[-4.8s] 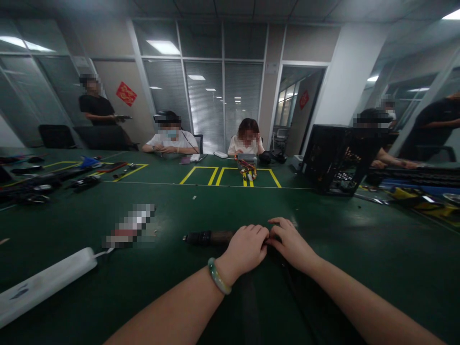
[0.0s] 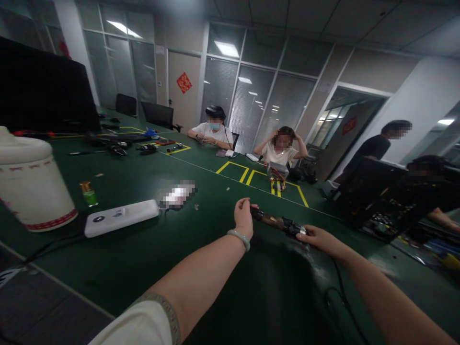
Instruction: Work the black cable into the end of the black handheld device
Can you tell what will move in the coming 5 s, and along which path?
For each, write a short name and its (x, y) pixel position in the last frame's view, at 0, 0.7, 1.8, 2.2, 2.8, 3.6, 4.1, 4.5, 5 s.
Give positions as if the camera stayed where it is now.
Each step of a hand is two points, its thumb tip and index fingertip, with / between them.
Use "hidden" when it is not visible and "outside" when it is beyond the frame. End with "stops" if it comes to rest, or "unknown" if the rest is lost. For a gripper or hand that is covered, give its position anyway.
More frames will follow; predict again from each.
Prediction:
black electric screwdriver: (277, 222) (270, 226) (269, 226) (266, 228) (266, 226) (265, 234) stops
black cable: (341, 292) (341, 292) (418, 322) (403, 327) (377, 308) (366, 317) (359, 320) (354, 319) (342, 304)
left hand: (249, 200)/(248, 199) (239, 200)/(240, 197) (289, 245)/(296, 232) (289, 243)/(289, 231) (291, 241)/(296, 233) (289, 255)/(291, 243) (296, 254)/(292, 240) (297, 257)/(300, 253) (299, 257)/(299, 254)
right hand: (297, 235)/(298, 235) (288, 241)/(288, 233) (355, 283)/(349, 285) (349, 290)/(345, 298) (324, 285)/(321, 283) (315, 254)/(313, 258) (309, 256)/(307, 261) (307, 264)/(306, 264) (308, 253)/(307, 255)

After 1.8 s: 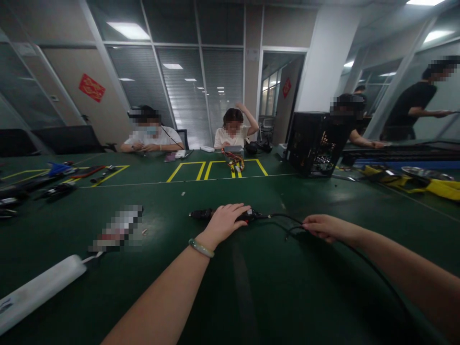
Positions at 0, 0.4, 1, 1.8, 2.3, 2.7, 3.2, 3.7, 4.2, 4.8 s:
black electric screwdriver: (224, 215) (220, 219) (219, 217) (222, 225) stops
black cable: (338, 241) (329, 252) (310, 247) (302, 261) (300, 265) (296, 267) (287, 259) (283, 250) stops
left hand: (248, 223)/(251, 208) (244, 223)/(243, 211) (246, 220)/(249, 209) (250, 232)/(249, 220) (255, 228)/(249, 217) (258, 230)/(259, 225) stops
right hand: (305, 227)/(303, 230) (302, 235)/(302, 242) (283, 242)/(282, 240) (270, 219)/(271, 223) (267, 223)/(268, 228) (267, 231)/(267, 231) (267, 221)/(267, 223) (265, 225)/(265, 227) (266, 230)/(267, 233) (265, 226)/(264, 230)

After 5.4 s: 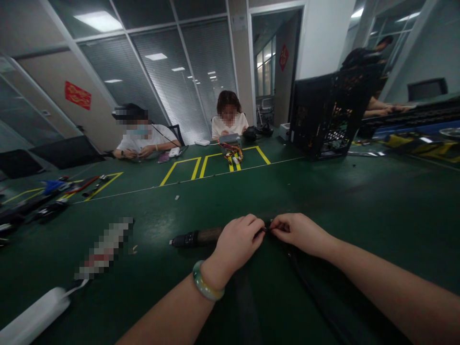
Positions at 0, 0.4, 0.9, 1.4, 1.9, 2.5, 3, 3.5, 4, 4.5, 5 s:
black cable: (302, 278) (302, 277) (302, 279) (303, 279) (304, 279) (303, 278) (303, 280) (300, 274) (295, 273) (293, 267) (291, 265)
left hand: (262, 233)/(263, 230) (263, 235)/(263, 230) (263, 233)/(264, 229) (262, 234)/(263, 229) (262, 233)/(264, 228) (263, 234)/(265, 228) (264, 235)/(263, 227) (261, 234)/(262, 228) (261, 230)/(257, 226) stops
right hand: (274, 231)/(271, 232) (274, 232)/(273, 233) (272, 232)/(273, 234) (272, 231)/(273, 233) (272, 230)/(273, 232) (272, 229)/(273, 232) (272, 230)/(273, 233) (269, 230)/(271, 233) (265, 227)/(266, 229) stops

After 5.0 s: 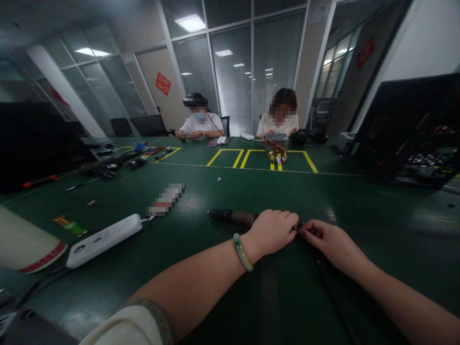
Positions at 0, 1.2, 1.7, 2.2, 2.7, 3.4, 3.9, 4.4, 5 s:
black cable: (327, 283) (326, 280) (325, 280) (326, 279) (328, 278) (336, 298) (337, 301) (338, 303) (340, 305)

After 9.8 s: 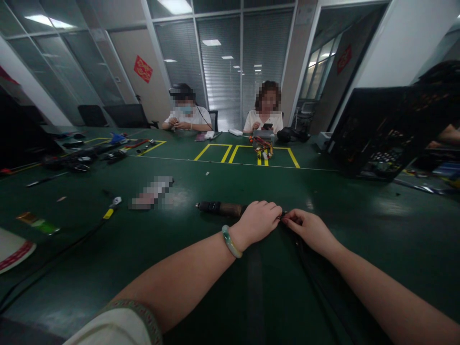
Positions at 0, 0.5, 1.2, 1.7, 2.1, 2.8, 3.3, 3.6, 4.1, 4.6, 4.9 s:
black cable: (308, 271) (305, 267) (303, 260) (304, 260) (304, 263) (304, 262) (304, 261) (303, 260) (302, 258) (303, 260) (304, 264)

